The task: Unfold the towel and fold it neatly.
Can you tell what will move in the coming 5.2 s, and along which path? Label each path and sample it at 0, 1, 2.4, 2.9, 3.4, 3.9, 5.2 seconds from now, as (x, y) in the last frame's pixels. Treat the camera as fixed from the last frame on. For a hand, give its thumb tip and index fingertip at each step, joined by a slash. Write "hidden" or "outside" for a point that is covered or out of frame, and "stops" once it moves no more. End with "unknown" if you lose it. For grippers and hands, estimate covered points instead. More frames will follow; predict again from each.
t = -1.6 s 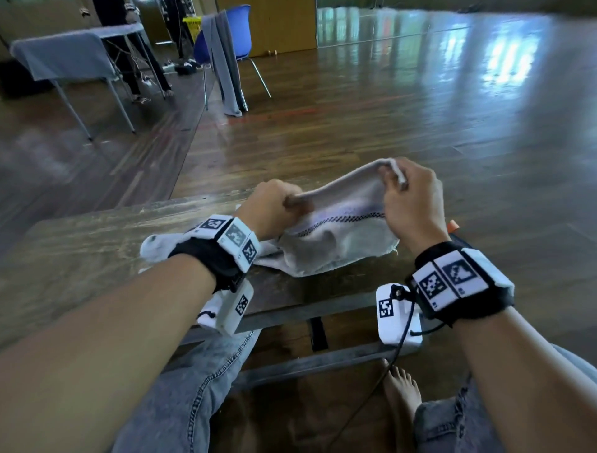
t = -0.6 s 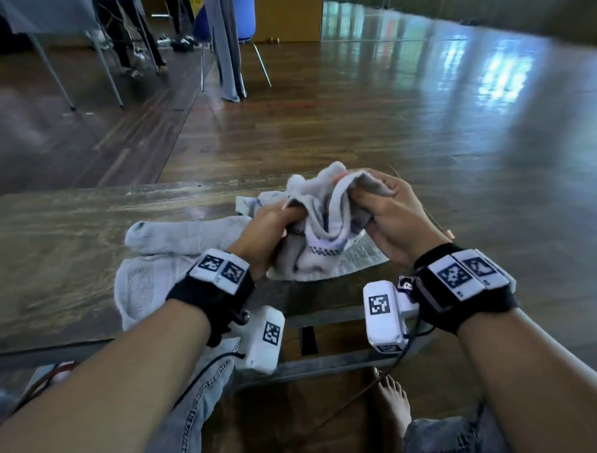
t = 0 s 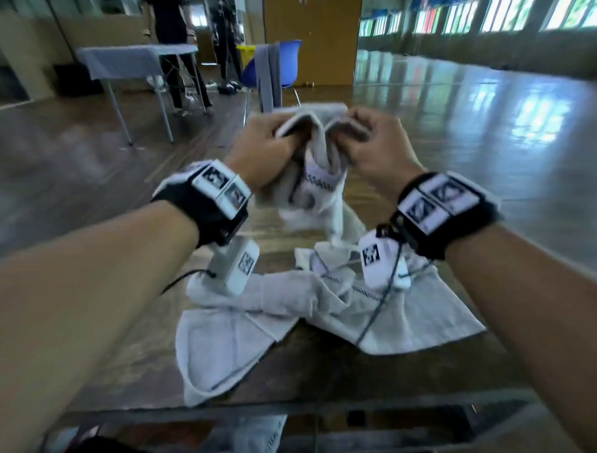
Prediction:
light grey towel with checkered stripe: (312, 168) (289, 221) (302, 300) (305, 292) (302, 272) (338, 316) (371, 316)
left hand: (306, 135)/(317, 139) (224, 225)/(226, 232) (223, 246)/(203, 255) (247, 242)/(240, 242) (264, 233)/(257, 215) (367, 276)/(355, 271) (373, 275)/(375, 270)
right hand: (333, 136)/(333, 138) (358, 211)/(343, 210) (377, 237)/(384, 249) (349, 239)/(349, 243) (346, 214)/(336, 212) (356, 289)/(355, 283) (384, 272)/(390, 272)

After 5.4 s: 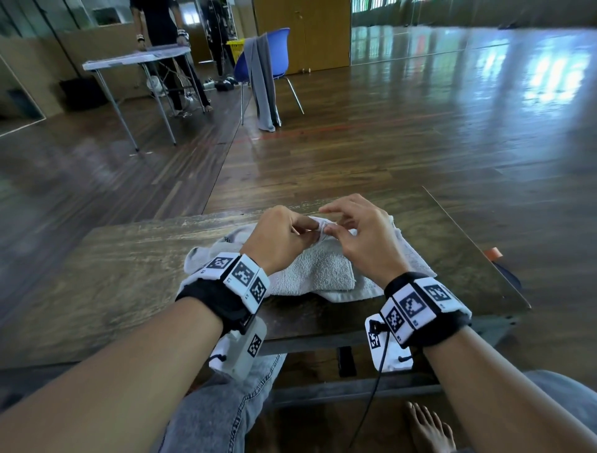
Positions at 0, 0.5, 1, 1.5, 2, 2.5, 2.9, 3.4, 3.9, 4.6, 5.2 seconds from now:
light grey towel with checkered stripe: (319, 264) (319, 266) (313, 254) (293, 256) (281, 253) (278, 133) (298, 255) (297, 261) (303, 260) (302, 257) (317, 241)
left hand: (319, 232)/(323, 230) (322, 233)/(312, 233) (276, 234)/(265, 231) (220, 233)/(208, 242) (208, 214)/(205, 220) (169, 54)/(165, 54) (201, 260)/(197, 261) (229, 242)/(225, 245) (248, 247)/(246, 252) (243, 234)/(243, 236) (245, 214)/(252, 213)
right hand: (327, 227)/(322, 216) (322, 225)/(322, 224) (355, 189)/(353, 189) (378, 196)/(377, 197) (384, 204)/(385, 206) (404, 25)/(408, 27) (400, 244)/(398, 250) (373, 225)/(374, 230) (360, 233)/(361, 234) (359, 223)/(360, 223) (401, 202)/(398, 204)

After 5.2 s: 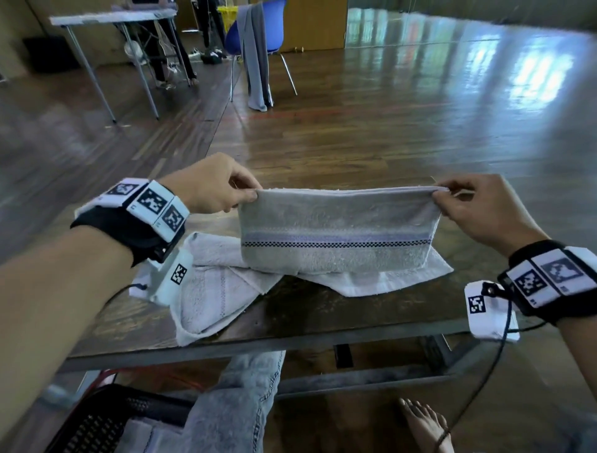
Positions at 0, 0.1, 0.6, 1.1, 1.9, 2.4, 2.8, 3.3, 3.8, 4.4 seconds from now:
light grey towel with checkered stripe: (338, 231) (352, 227) (400, 253) (400, 253) (390, 251) (387, 272) (388, 265) (386, 269) (388, 269) (377, 269)
left hand: (257, 197)/(265, 196) (274, 184)/(280, 188) (329, 259)/(325, 247) (318, 248)/(307, 267) (330, 251)/(313, 259) (328, 251)/(317, 239) (381, 271)/(372, 244) (373, 269)/(364, 239) (360, 266)/(352, 238) (345, 263)/(309, 237)
right hand: (432, 192)/(429, 193) (447, 186)/(447, 189) (495, 285)/(491, 274) (489, 285)/(499, 302) (434, 291)/(427, 270) (427, 276)/(451, 299) (386, 283)/(377, 250) (392, 285)/(397, 249) (419, 285)/(441, 249) (380, 284)/(383, 252)

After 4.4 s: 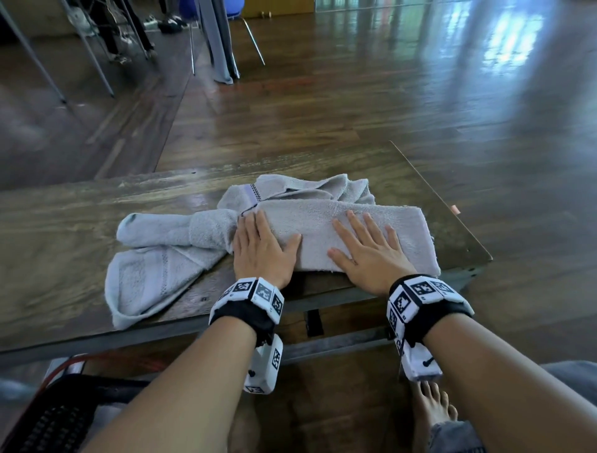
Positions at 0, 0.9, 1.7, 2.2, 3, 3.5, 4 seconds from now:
light grey towel with checkered stripe: (328, 235) (342, 234) (389, 235) (392, 232) (380, 235) (385, 231) (394, 230)
left hand: (295, 232)/(258, 208) (300, 199)/(294, 202) (394, 273)/(396, 233) (401, 251)/(396, 232) (377, 229)/(373, 204) (429, 274)/(420, 240) (455, 245)/(445, 265)
right hand: (331, 250)/(335, 219) (349, 212)/(345, 214) (417, 237)/(436, 211) (410, 229)/(409, 209) (392, 225)/(406, 205) (436, 250)/(425, 226) (435, 254)/(422, 226)

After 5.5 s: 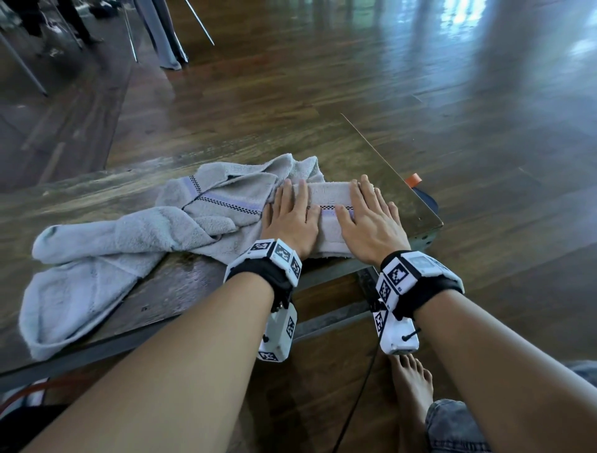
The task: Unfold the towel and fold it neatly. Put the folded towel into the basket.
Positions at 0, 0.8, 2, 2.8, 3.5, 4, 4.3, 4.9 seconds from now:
light grey towel with checkered stripe: (329, 217) (320, 224) outside outside outside hidden hidden hidden
light grey towel with checkered stripe: (233, 201) (233, 201) (233, 201) (233, 201) (233, 201) (233, 201) (233, 201) (261, 214)
left hand: (316, 204)/(301, 179) (312, 200)/(291, 194) outside outside outside (136, 286)/(143, 293) (182, 244)/(183, 215) (209, 192)/(213, 182)
right hand: (340, 206)/(354, 182) (328, 220)/(357, 192) outside outside outside (195, 269)/(203, 279) (252, 234)/(260, 245) (254, 198)/(261, 204)

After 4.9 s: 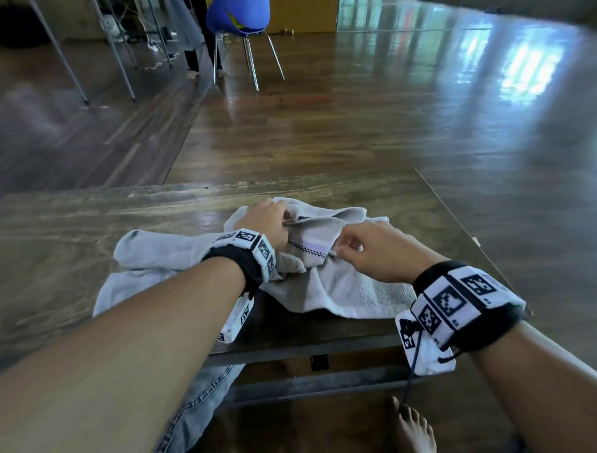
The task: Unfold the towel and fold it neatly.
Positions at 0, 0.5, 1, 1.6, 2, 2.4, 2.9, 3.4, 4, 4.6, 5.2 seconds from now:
light grey towel with checkered stripe: (326, 257) (328, 242) (339, 245) (349, 253) (349, 251) (334, 230) (324, 269) (333, 298) (294, 119) (288, 148) (313, 185)
left hand: (283, 227)/(287, 217) (344, 135)/(347, 137) (318, 191)/(310, 192) (366, 228)/(354, 227) (376, 231)/(347, 221) (281, 186)/(268, 186) (260, 233)/(256, 244) (299, 261)/(283, 272) (235, 112)/(237, 117) (212, 131)/(225, 134) (234, 195)/(242, 194)
right hand: (335, 246)/(339, 252) (329, 208)/(349, 189) (417, 217)/(397, 189) (398, 212)/(383, 206) (384, 214)/(387, 216) (428, 181)/(424, 184) (392, 230)/(399, 247) (357, 265)/(363, 272) (346, 115)/(345, 112) (345, 122)/(342, 114) (399, 184)/(394, 181)

